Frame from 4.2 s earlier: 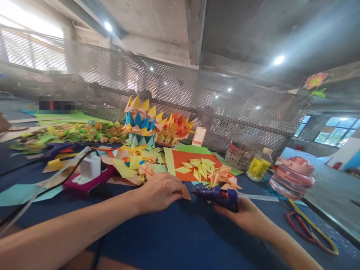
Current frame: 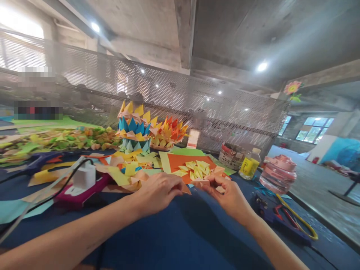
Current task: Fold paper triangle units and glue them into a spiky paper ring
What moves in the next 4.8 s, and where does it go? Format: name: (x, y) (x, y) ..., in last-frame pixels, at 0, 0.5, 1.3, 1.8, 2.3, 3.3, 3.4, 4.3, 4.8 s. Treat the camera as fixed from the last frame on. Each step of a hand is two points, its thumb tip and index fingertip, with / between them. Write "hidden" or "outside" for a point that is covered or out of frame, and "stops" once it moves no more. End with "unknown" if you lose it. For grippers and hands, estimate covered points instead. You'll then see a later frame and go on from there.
folded peach paper unit: (201, 184) (192, 193) (191, 194) (191, 197) (190, 199) (189, 198) (189, 198) (187, 206) (187, 202)
left hand: (181, 190)/(182, 193) (182, 194)/(181, 197) (183, 193)/(180, 196) (184, 193)/(184, 197) (183, 195)/(184, 198) (187, 194)/(187, 200) (187, 194)/(187, 201) (187, 202)/(183, 209) (187, 197)/(183, 204)
right hand: (201, 185)/(203, 188) (196, 193)/(194, 197) (193, 195)/(191, 180) (194, 198)/(191, 201) (193, 198)/(194, 205) (192, 201)/(190, 197) (192, 202)/(190, 202) (190, 208)/(190, 212) (190, 207)/(191, 208)

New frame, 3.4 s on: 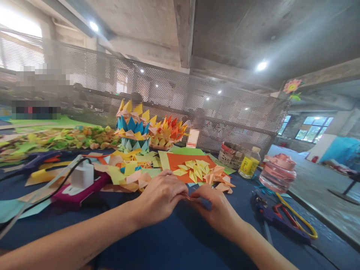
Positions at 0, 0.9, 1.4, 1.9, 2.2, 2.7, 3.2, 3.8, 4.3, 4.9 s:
chain of glued peach paper units: (160, 186) (159, 186) (158, 184) (159, 183) (160, 185) (168, 181) (161, 175) (157, 180) (152, 179) (152, 179)
folded peach paper unit: (189, 197) (187, 205) (187, 201) (188, 200) (189, 200) (189, 206) (186, 196) (180, 198) (182, 203) (182, 203)
left hand: (186, 194)/(186, 200) (186, 201)/(182, 208) (186, 197)/(183, 204) (187, 193)/(183, 202) (186, 194)/(183, 201) (186, 195)/(182, 206) (181, 186)/(181, 196) (167, 192)/(174, 198) (181, 196)/(187, 192) (186, 181)/(185, 185)
right hand: (192, 201)/(190, 201) (189, 207)/(189, 211) (190, 206)/(191, 207) (190, 206)/(191, 205) (191, 201)/(195, 209) (191, 204)/(195, 214) (192, 204)/(188, 193) (198, 195)/(195, 199) (194, 192)/(189, 195) (198, 195)/(189, 180)

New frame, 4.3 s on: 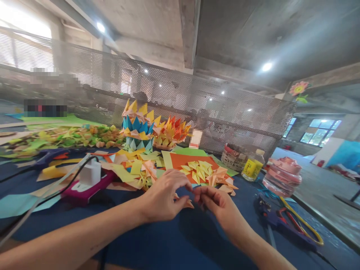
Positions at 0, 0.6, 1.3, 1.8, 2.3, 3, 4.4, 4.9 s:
left hand: (185, 197)/(191, 193) (190, 182)/(189, 185) (189, 181)/(192, 182) (188, 181)/(187, 187) (186, 179)/(186, 186) (185, 187)/(188, 193) (193, 194)/(186, 199) (192, 194)/(189, 205)
right hand: (198, 193)/(193, 195) (202, 197)/(193, 181) (203, 193)/(194, 180) (203, 197)/(192, 183) (202, 187)/(198, 190) (196, 195)/(199, 194) (195, 196)/(198, 191) (201, 186)/(203, 185)

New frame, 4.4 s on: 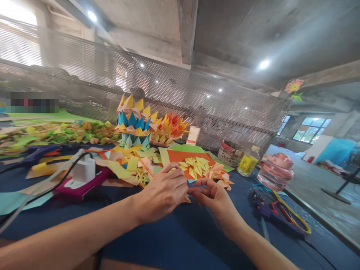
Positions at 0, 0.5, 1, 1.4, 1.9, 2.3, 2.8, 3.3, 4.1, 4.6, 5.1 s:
dark blue hot glue gun: (272, 214) (272, 214) (266, 209) (264, 207) (265, 209) (262, 196) (213, 183) (210, 193) (211, 194) (213, 193) (223, 196)
folded peach paper unit: (185, 199) (185, 199) (185, 199) (185, 199) (185, 194) (185, 194) (181, 181) (183, 182) (184, 182) (183, 179) (183, 178)
left hand: (190, 189)/(183, 194) (190, 189)/(186, 200) (189, 203)/(205, 204) (185, 199)/(189, 206) (179, 198)/(189, 200) (185, 193)/(188, 196) (177, 179)/(180, 185) (183, 183)/(183, 187) (182, 183)/(181, 188) (181, 179)/(181, 185) (182, 177)/(180, 183)
right hand: (192, 191)/(196, 186) (199, 182)/(200, 180) (225, 173)/(223, 173) (261, 192)/(253, 193) (278, 221)/(267, 205) (258, 201)/(256, 194) (205, 189)/(204, 187) (206, 199)/(210, 202) (206, 199)/(212, 204) (208, 197)/(217, 203) (223, 199)/(221, 199)

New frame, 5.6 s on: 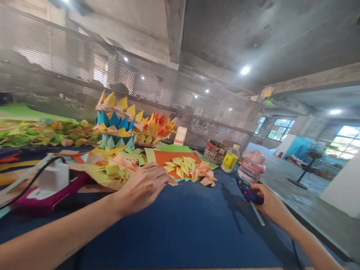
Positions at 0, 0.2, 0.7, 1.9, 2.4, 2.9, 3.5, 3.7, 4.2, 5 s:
dark blue hot glue gun: (247, 192) (245, 191) (239, 189) (244, 195) stops
folded peach paper unit: (172, 181) (171, 182) (172, 184) (170, 191) (167, 193) stops
folded peach paper unit: hidden hidden (197, 172) (188, 167) (180, 186) (181, 203) (179, 185) (178, 185) (178, 185) (176, 183)
left hand: (169, 180)/(172, 184) (169, 181)/(172, 185) (170, 182)/(172, 187) (168, 190)/(169, 194) (173, 182)/(177, 173) (180, 197)/(180, 188) (174, 181)/(170, 183) (175, 182)/(170, 184) (178, 190)/(173, 190) (176, 184)/(171, 183)
right hand: (248, 200)/(249, 190) (244, 199)/(245, 189) (238, 186)/(235, 181) (187, 166)/(188, 168) (183, 180)/(180, 169) (177, 188)/(171, 176) (174, 191)/(174, 181) (176, 185)/(173, 187) (179, 180)/(183, 168) (175, 184)/(178, 188)

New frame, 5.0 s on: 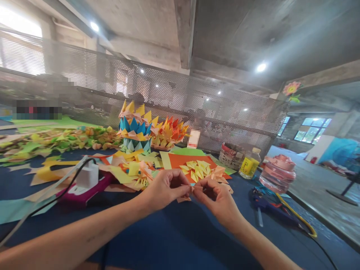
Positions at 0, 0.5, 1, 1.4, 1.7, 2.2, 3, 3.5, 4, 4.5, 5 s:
folded peach paper unit: (192, 188) (201, 186) (199, 186) (195, 191) (192, 194) (190, 195) stops
left hand: (193, 189)/(188, 188) (185, 194)/(190, 194) (182, 192)/(186, 198) (186, 195)/(189, 197) (185, 194)/(185, 198) (183, 191)/(182, 195) (183, 190)/(183, 195) (183, 188)/(183, 193) (184, 188)/(184, 194) (185, 192)/(184, 197) (187, 198)/(192, 185)
right hand: (191, 189)/(194, 193) (198, 184)/(198, 188) (200, 183)/(199, 187) (197, 189)/(196, 194) (194, 191)/(194, 198) (192, 193)/(195, 200) (191, 193)/(195, 200) (192, 193)/(196, 200) (191, 194)/(195, 201) (189, 197)/(191, 198) (193, 199)/(195, 204)

